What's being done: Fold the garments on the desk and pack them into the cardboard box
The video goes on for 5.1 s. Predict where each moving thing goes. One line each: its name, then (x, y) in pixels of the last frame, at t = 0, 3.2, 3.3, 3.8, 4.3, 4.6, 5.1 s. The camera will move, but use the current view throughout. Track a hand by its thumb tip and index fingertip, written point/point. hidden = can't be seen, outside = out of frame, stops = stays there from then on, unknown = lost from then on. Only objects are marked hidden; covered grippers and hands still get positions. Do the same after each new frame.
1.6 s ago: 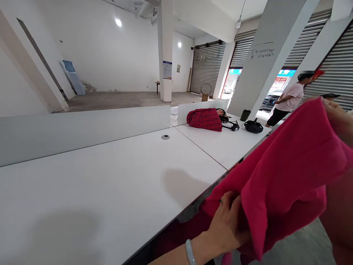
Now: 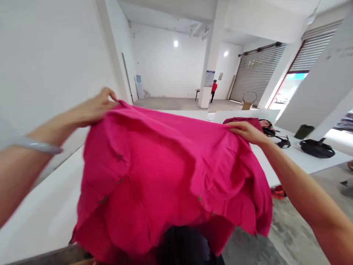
bright pink button-up shirt: (168, 177) hidden (174, 164) (171, 174) (171, 174) (173, 177) (173, 177)

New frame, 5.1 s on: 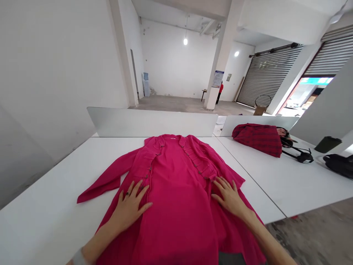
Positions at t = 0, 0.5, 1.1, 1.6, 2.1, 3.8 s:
bright pink button-up shirt: (179, 193) (179, 193) (178, 187) (174, 192) (176, 191) (191, 182)
left hand: (148, 202)/(149, 186) outside/(134, 233) outside/(92, 248) (97, 239)/(109, 231) (62, 231)/(77, 221) unknown
right hand: (211, 194)/(210, 181) (185, 220)/(180, 205) (159, 251)/(152, 231) (155, 165)/(152, 168) (152, 159)/(152, 154) (166, 141)/(167, 138)

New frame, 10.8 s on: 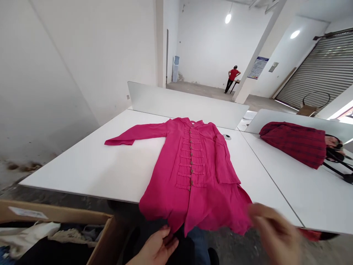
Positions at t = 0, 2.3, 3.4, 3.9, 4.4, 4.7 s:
bright pink button-up shirt: (191, 169) (189, 170) (189, 159) (189, 158) (186, 162) (187, 162)
left hand: (172, 228)/(170, 227) (207, 182)/(209, 177) (200, 120)/(198, 120) (208, 123)/(209, 123) (218, 132)/(216, 127) (227, 152)/(227, 145)
right hand: (251, 219)/(241, 215) (270, 154)/(270, 156) (272, 158)/(275, 160) (276, 153)/(277, 156) (275, 158)/(277, 159) (278, 153)/(280, 153)

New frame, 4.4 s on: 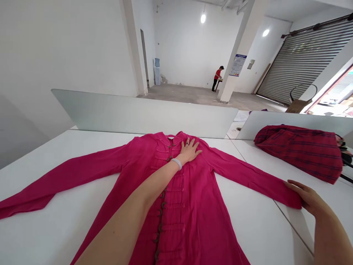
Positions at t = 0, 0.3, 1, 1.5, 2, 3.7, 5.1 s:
bright pink button-up shirt: (164, 197) (165, 199) (154, 214) (161, 209) (162, 208) (162, 213) (162, 222)
left hand: (202, 151)/(199, 144) (219, 195)/(217, 176) (139, 153)/(156, 153) (148, 151)/(148, 138) (138, 158)/(143, 153) (126, 174)/(120, 153) (138, 179)/(142, 165)
right hand: (285, 182)/(286, 181) (289, 176)/(289, 172) (153, 141)/(155, 134) (196, 164)/(196, 160) (193, 164)/(193, 158) (175, 156)/(179, 147) (190, 171)/(190, 162)

